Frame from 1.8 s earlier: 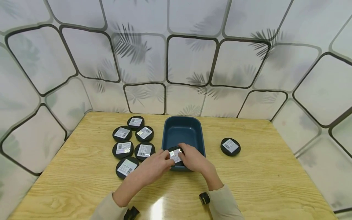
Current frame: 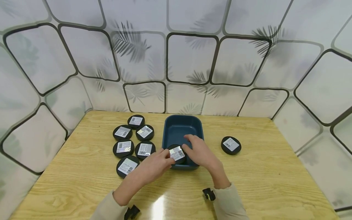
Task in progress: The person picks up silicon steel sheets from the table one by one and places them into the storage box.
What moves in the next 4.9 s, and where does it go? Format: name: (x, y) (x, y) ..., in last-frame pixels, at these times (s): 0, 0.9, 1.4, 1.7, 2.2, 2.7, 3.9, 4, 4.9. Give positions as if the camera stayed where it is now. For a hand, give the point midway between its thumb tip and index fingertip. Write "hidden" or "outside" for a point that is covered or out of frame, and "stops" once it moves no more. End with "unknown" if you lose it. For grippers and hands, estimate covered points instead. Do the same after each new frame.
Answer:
right hand: (183, 141) (197, 132) (209, 131) (218, 131) (229, 135) (231, 140) (230, 143) stops

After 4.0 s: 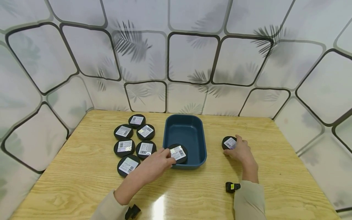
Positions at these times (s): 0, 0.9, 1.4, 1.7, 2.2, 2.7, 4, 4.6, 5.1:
black round disc with white label: (230, 144) (230, 143) (228, 139) (225, 136) (220, 133) (209, 135) (186, 143) (182, 147) (180, 148)
right hand: (231, 143) (230, 143) (228, 139) (226, 135) (220, 133) (209, 134) (185, 142) (181, 146) (178, 146)

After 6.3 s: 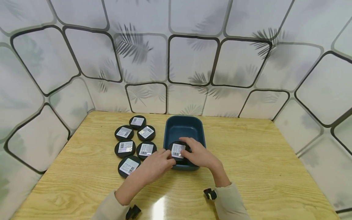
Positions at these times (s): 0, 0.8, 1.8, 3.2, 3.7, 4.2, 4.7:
left hand: (173, 166) (170, 164) (171, 163) (169, 164) (153, 157) (147, 159) (137, 166)
right hand: (180, 145) (182, 144) (186, 143) (195, 169) stops

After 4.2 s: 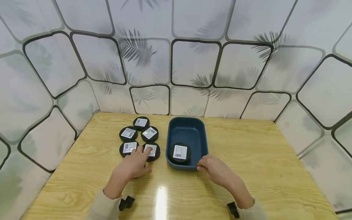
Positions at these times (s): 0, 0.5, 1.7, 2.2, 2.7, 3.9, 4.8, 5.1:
black round disc with white label: (134, 166) (134, 166) (136, 166) (137, 166) (137, 166) (139, 168) (141, 164) (139, 161)
left hand: (151, 159) (141, 166) (140, 165) (140, 165) (140, 165) (142, 168) (143, 165) (142, 161)

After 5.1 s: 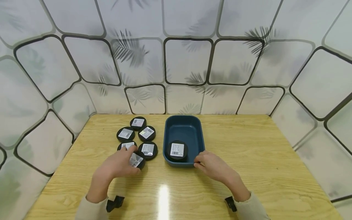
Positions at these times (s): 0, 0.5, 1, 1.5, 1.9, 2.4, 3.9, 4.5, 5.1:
black round disc with white label: (136, 160) (141, 154) (148, 142) (161, 134) (167, 132) (172, 132) (177, 132) stops
left hand: (139, 161) (144, 154) (151, 141) (164, 134) (169, 131) (174, 132) (178, 133) stops

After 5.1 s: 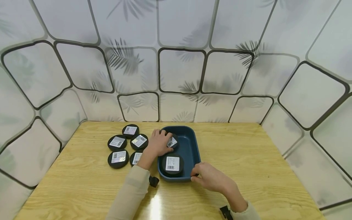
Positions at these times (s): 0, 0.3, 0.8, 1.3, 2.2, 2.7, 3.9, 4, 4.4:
left hand: (172, 142) (172, 143) (172, 144) (172, 142) (172, 140) (167, 138) (130, 156) (128, 158) (124, 159)

